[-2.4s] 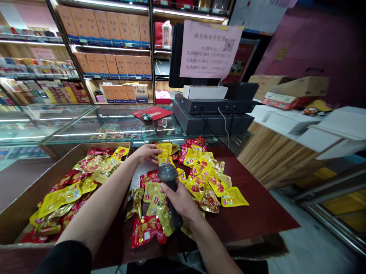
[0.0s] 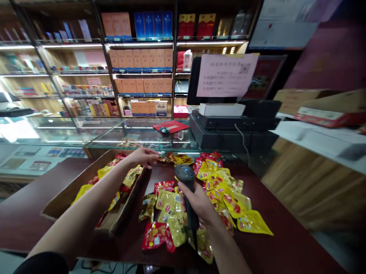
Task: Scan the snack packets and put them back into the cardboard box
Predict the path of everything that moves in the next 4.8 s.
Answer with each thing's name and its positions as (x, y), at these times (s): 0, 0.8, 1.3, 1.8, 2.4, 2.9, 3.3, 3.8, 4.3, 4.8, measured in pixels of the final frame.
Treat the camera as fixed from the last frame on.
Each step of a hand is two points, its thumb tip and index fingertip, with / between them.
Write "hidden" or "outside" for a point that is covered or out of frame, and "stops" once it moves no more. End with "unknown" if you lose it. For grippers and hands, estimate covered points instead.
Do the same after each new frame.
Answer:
black handheld barcode scanner: (189, 193) (209, 199) (198, 203) (192, 202) (187, 203) (186, 202) (190, 201) (181, 193) (190, 192) (225, 197)
yellow snack packet: (113, 160) (108, 175) stops
yellow snack packet: hidden (183, 172) (182, 165) (181, 164) (182, 167) (182, 167) (181, 162) (126, 150) (115, 173) (101, 201)
left hand: (161, 158)/(159, 156) (182, 179)/(186, 176) (183, 164)/(183, 166) (183, 163)/(183, 162) (183, 167)/(183, 164) (183, 167)/(184, 164) (182, 161)/(182, 159) (127, 151)/(129, 149) (150, 157)/(149, 156) (196, 179)/(194, 177)
right hand: (178, 182)/(181, 188) (200, 186)/(201, 192) (189, 190)/(191, 196) (182, 194)/(185, 197) (179, 192)/(180, 197) (179, 192)/(180, 198) (180, 190)/(183, 195) (170, 183)/(174, 188) (180, 182)/(183, 188) (215, 183)/(216, 191)

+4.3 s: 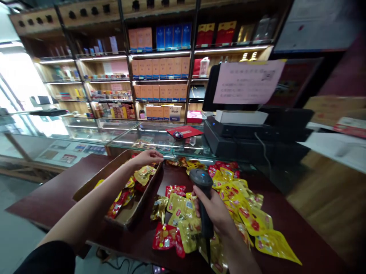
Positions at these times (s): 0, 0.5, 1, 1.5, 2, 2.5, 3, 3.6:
black handheld barcode scanner: (204, 199) (241, 210) (235, 212) (224, 209) (217, 205) (214, 204) (215, 204) (218, 204)
yellow snack packet: (132, 171) (120, 195) stops
yellow snack packet: (200, 193) (200, 193) (198, 183) (197, 172) (202, 178) (201, 178) (201, 178) (192, 170)
left hand: (164, 160)/(163, 159) (209, 187)/(207, 185) (198, 182)/(198, 179) (201, 168)/(204, 173) (204, 178)/(202, 176) (204, 180)/(203, 177) (203, 183)/(203, 179) (196, 169)/(195, 167)
right hand: (193, 187)/(196, 193) (231, 193)/(231, 202) (226, 196)/(226, 205) (215, 196)/(216, 203) (209, 191)/(210, 197) (205, 190)/(206, 196) (205, 189)/(206, 196) (208, 191)/(210, 198)

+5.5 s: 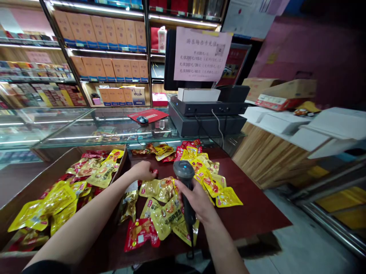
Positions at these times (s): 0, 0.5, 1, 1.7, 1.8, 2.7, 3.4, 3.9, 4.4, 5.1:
black handheld barcode scanner: (186, 188) (187, 189) (182, 189) (181, 187) (181, 186) (165, 185) (183, 186) (185, 188) (179, 190) (180, 191)
red snack packet: (153, 174) (160, 168) (164, 170) (165, 171) (165, 171) (93, 152) (70, 183) stops
pale gold snack packet: (155, 190) (155, 190) (155, 190) (155, 190) (155, 190) (155, 190) (155, 190) (155, 190) (150, 180) (160, 164)
left hand: (157, 175)/(152, 176) (163, 164)/(163, 163) (170, 168)/(165, 165) (171, 170)/(168, 165) (170, 169)/(168, 165) (95, 150)/(96, 146) (158, 164)/(157, 159) (161, 191)/(165, 179) (153, 182)/(151, 175) (160, 165)/(157, 159)
right hand: (176, 181)/(179, 183) (179, 180)/(180, 185) (172, 178)/(175, 184) (172, 176)/(174, 184) (171, 176)/(173, 184) (153, 176)/(156, 182) (172, 175)/(173, 181) (177, 178)/(178, 183) (170, 181)/(172, 186) (170, 182)/(173, 185)

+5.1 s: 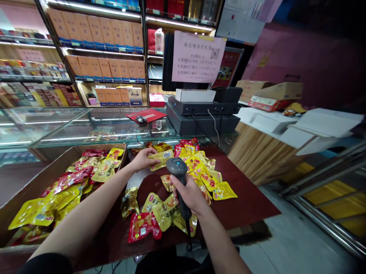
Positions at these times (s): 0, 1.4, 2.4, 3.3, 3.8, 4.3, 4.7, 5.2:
black handheld barcode scanner: (181, 184) (181, 182) (156, 178) (193, 181) (187, 188) (180, 191) stops
pale gold snack packet: (161, 159) (160, 157) hidden (30, 222) stops
shiny gold foil snack packet: (130, 202) (130, 202) (130, 202) (162, 161) stops
left hand: (161, 162)/(157, 156) (160, 158)/(159, 153) (92, 163)/(91, 160) (167, 162)/(159, 160) (168, 159)/(165, 156) stops
right hand: (171, 176)/(173, 179) (172, 174)/(174, 178) (143, 172)/(146, 178) (183, 171)/(184, 177) (178, 180)/(179, 184) (170, 182)/(173, 187) stops

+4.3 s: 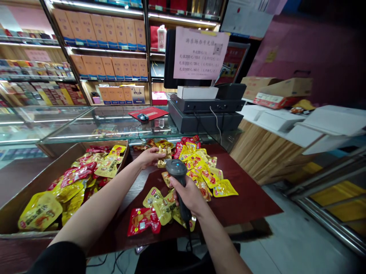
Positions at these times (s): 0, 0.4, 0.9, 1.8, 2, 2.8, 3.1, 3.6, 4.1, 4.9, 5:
black handheld barcode scanner: (180, 186) (180, 187) (181, 186) (179, 183) (165, 181) (191, 178) (205, 180) (200, 182) (192, 176) (187, 172) (187, 174)
shiny gold foil snack packet: (164, 157) (164, 157) (164, 157) (153, 144) (128, 145) (93, 187) (75, 209) stops
gold and orange foil snack packet: (167, 179) (167, 179) (167, 179) (167, 179) (167, 179) (167, 179) (167, 179) (166, 174) (168, 161) (170, 158) (168, 159)
left hand: (167, 155)/(165, 152) (167, 155)/(165, 152) (166, 156)/(164, 153) (157, 143)/(153, 140) (132, 144)/(130, 138) (162, 158)/(160, 153) (175, 171)/(174, 166) (171, 172)/(168, 171) (167, 157)/(167, 155) (173, 164)/(176, 160) (172, 160)/(174, 159)
right hand: (170, 177)/(173, 183) (171, 178)/(174, 183) (171, 177)/(174, 183) (169, 174)/(171, 180) (153, 174)/(156, 180) (180, 168)/(181, 174) (196, 169)/(196, 177) (191, 172)/(191, 179) (184, 167)/(184, 166) (181, 163)/(179, 160) (179, 165)/(178, 163)

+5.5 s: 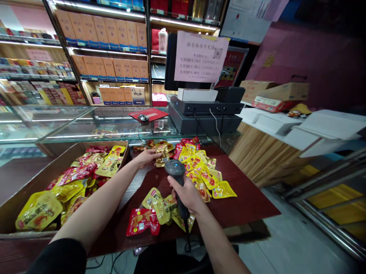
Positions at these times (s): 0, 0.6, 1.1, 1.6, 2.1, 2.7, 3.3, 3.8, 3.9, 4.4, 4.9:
black handheld barcode scanner: (178, 185) (177, 184) (178, 179) (156, 173) (184, 175) (185, 173) (183, 169) (179, 172) (176, 174) (182, 174) (176, 180)
gold and orange foil snack packet: (162, 155) (163, 154) (158, 149) (96, 159) (87, 195) hidden hidden hidden hidden hidden hidden
small pale gold snack packet: (152, 199) (152, 199) (152, 199) (152, 199) (152, 199) (160, 167) (165, 158) (166, 150) (164, 152) stops
left hand: (165, 154)/(164, 154) (165, 153)/(165, 154) (161, 148)/(160, 146) (92, 157)/(95, 153) (151, 198)/(153, 183) (162, 156)/(161, 158) (161, 153)/(163, 148) (162, 147)/(164, 148) (163, 151)/(162, 146) stops
right hand: (169, 177)/(172, 182) (168, 175)/(170, 180) (168, 170)/(171, 174) (144, 167)/(148, 172) (174, 167)/(175, 173) (177, 164)/(178, 169) (175, 160)/(175, 160) (171, 167)/(170, 160) (169, 170)/(167, 162) (173, 167)/(176, 172) (168, 172)/(170, 177)

